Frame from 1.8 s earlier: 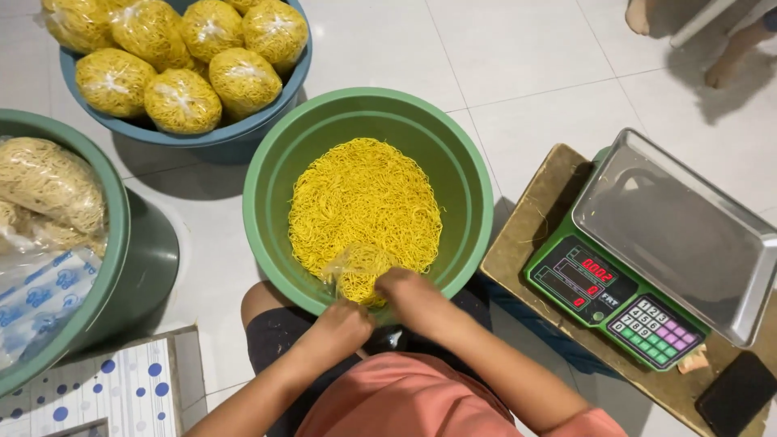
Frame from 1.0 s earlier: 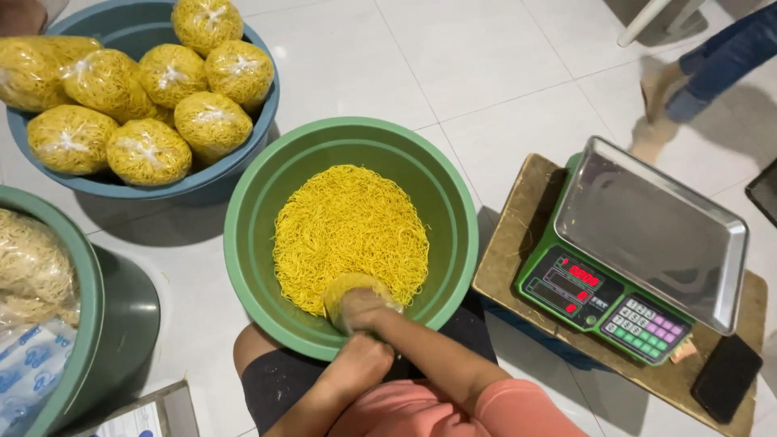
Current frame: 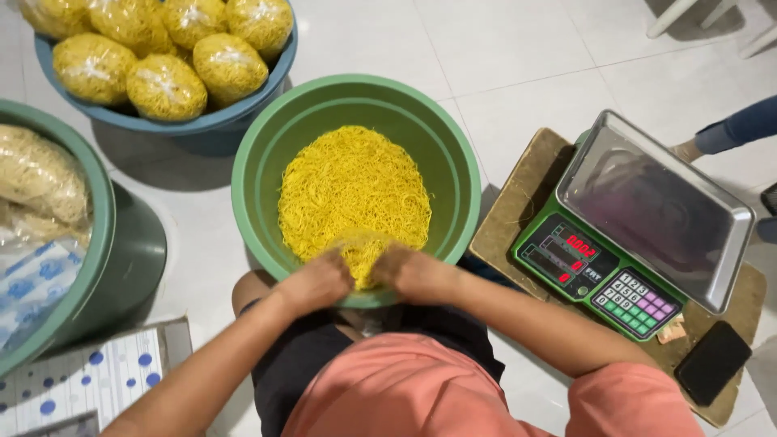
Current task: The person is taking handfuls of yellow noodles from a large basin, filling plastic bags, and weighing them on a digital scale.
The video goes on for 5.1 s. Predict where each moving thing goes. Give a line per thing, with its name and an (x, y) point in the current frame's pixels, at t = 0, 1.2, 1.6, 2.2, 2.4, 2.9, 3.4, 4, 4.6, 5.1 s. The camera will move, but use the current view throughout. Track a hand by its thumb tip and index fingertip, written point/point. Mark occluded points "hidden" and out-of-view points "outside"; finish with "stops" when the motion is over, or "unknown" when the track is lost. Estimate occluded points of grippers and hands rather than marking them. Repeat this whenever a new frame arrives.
clear plastic bag of yellow noodles: (362, 262) (471, 294) (498, 321) (509, 338) (496, 341) (496, 332) (484, 329) (489, 333) (496, 336) (486, 332)
left hand: (337, 276)/(336, 282) (421, 312)/(414, 312) (458, 348)/(447, 345) (470, 352)/(459, 339) (485, 347)/(463, 330) (504, 328)/(475, 342) (483, 314)/(471, 335) (478, 362)/(496, 309) (489, 346)/(477, 347) (492, 327)/(485, 336)
right hand: (404, 285)/(389, 275) (561, 328)/(547, 306) (582, 371)/(580, 355) (558, 382)/(570, 390) (540, 360)/(555, 384) (540, 309)/(538, 316) (480, 357)/(507, 319) (489, 336)/(496, 343) (522, 378)/(514, 357) (501, 343)/(517, 338)

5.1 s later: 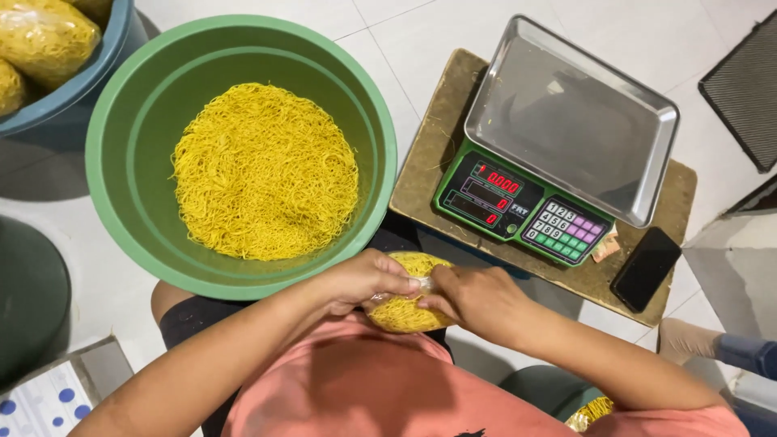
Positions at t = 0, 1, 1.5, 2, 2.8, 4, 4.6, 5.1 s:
clear plastic bag of yellow noodles: (409, 293) (401, 279) (416, 277) (415, 280) (404, 265) (384, 262) (407, 272) (401, 275)
left hand: (414, 286)/(409, 297) (397, 287)/(393, 293) (405, 292)/(412, 264) (418, 293)/(407, 279) (395, 268)/(395, 265) (357, 244)/(348, 205) (419, 246)/(422, 262) (429, 253)/(426, 267)
right hand: (424, 303)/(444, 291) (421, 310)/(422, 278) (426, 277)/(426, 285) (423, 280)/(421, 283) (407, 279)/(407, 248) (402, 242)/(399, 249) (427, 229)/(421, 230) (422, 211)/(416, 234)

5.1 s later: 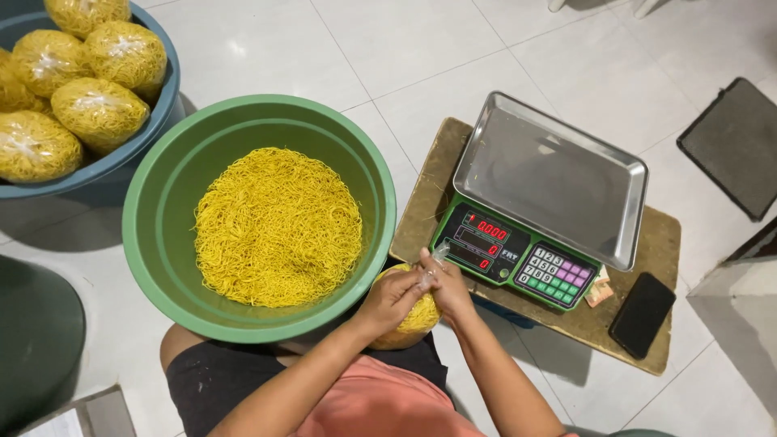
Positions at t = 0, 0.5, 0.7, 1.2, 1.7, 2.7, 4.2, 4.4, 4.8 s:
clear plastic bag of yellow noodles: (404, 310) (419, 304) (424, 306) (408, 309) (416, 301) (418, 302) (420, 292) stops
left hand: (427, 286)/(425, 299) (414, 274)/(433, 242) (417, 282)/(435, 246) (410, 309)/(409, 308) (428, 283)/(439, 290) (425, 301)/(424, 299) (425, 295)/(419, 300) (429, 296)/(421, 302) (432, 299)/(417, 301)
right hand: (424, 251)/(419, 273) (440, 265)/(438, 275) (450, 275)/(444, 282) (411, 299)/(407, 283) (421, 290)/(431, 293) (432, 282)/(429, 279) (425, 306)/(421, 295) (428, 307)/(424, 300) (419, 319)/(434, 318)

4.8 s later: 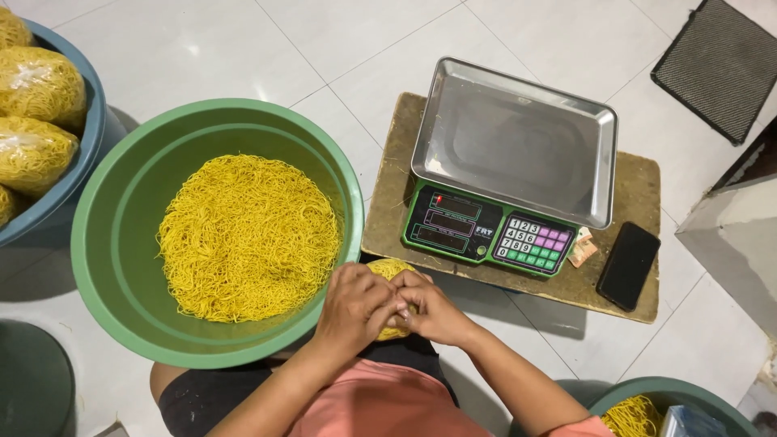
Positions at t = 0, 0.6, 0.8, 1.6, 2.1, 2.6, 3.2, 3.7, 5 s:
clear plastic bag of yellow noodles: (388, 299) (387, 302) (388, 303) (383, 303) (306, 331) (243, 365) (236, 369) (234, 371) (235, 388)
left hand: (400, 301)/(384, 306) (391, 309)/(382, 316) (393, 312)/(385, 312) (368, 288)/(353, 301) (299, 334)/(309, 350) (236, 388)/(228, 402) (223, 395)/(223, 408) (241, 376)/(210, 366) (254, 390)/(253, 383)
right hand: (392, 322)/(406, 318) (387, 319)/(407, 317) (394, 317)/(409, 325) (414, 297)/(422, 320) (322, 311)/(332, 329) (255, 361)/(274, 366) (252, 370)/(278, 368) (256, 364)/(274, 369) (216, 403)/(228, 390)

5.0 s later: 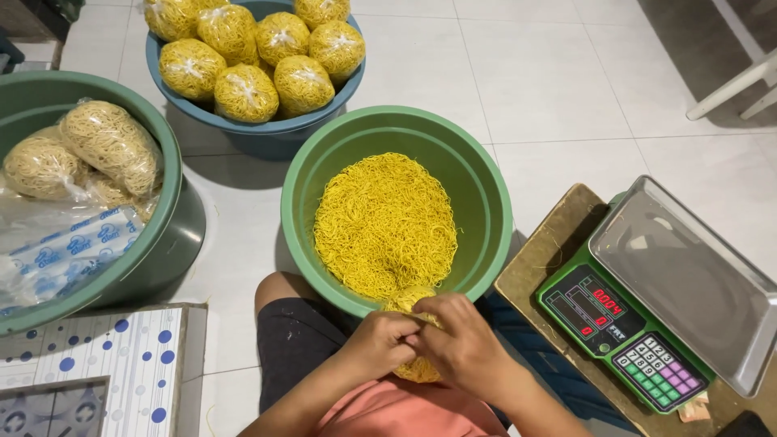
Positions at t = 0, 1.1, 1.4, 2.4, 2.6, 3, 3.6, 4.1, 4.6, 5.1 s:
clear plastic bag of yellow noodles: (415, 335) (412, 333) (415, 333) (424, 321) (426, 324) (422, 327) (426, 329) (422, 329) (417, 335) (405, 324)
left hand: (415, 347)/(418, 340) (423, 342)/(423, 339) (425, 339)/(424, 336) (414, 316)/(419, 313) (418, 316)/(418, 312) (414, 314)/(413, 317) (421, 314)/(414, 331) (408, 313)/(396, 324) (400, 315)/(392, 324) (391, 301)/(384, 288)
right hand: (412, 337)/(423, 333) (429, 320)/(428, 323) (423, 321)/(425, 318) (425, 320)/(423, 311) (426, 325)/(420, 323) (410, 333)/(418, 328) (414, 327)/(432, 324) (428, 336)/(434, 343) (421, 342)/(438, 359) (415, 361)/(447, 309)

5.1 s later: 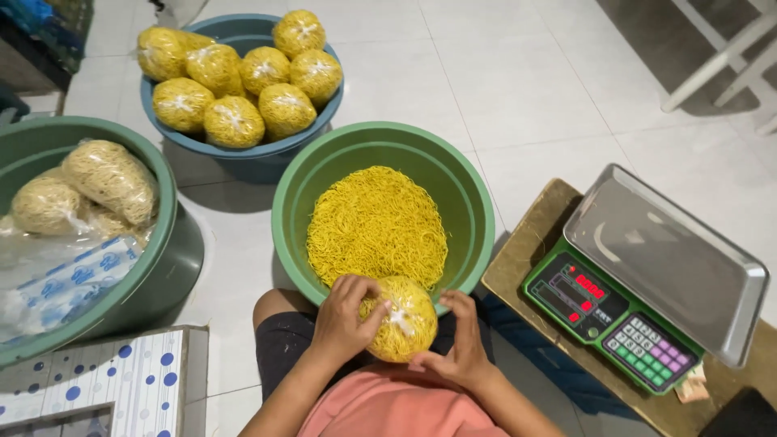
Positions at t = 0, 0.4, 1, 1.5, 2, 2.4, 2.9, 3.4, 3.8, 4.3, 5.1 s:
clear plastic bag of yellow noodles: (397, 319) (403, 336) (365, 317) (309, 303) (228, 71) (224, 2) (240, 10) stops
left hand: (385, 301)/(377, 288) (417, 394)/(406, 299) (361, 347)/(338, 283) (264, 312)/(268, 293) (209, 79)/(171, 72) (223, 2)/outside (295, 98)/(296, 91) (291, 242)/(274, 209) (292, 238)/(265, 210) (292, 233)/(268, 210) (294, 239)/(270, 212)
right hand: (411, 356)/(438, 304) (404, 371)/(416, 295) (384, 356)/(396, 278) (399, 295)/(403, 283) (403, 301)/(403, 292) (409, 302)/(404, 296) (406, 309)/(403, 300) (401, 295)/(405, 278) (363, 260)/(338, 230) (335, 271)/(327, 253) (429, 236)/(432, 212)

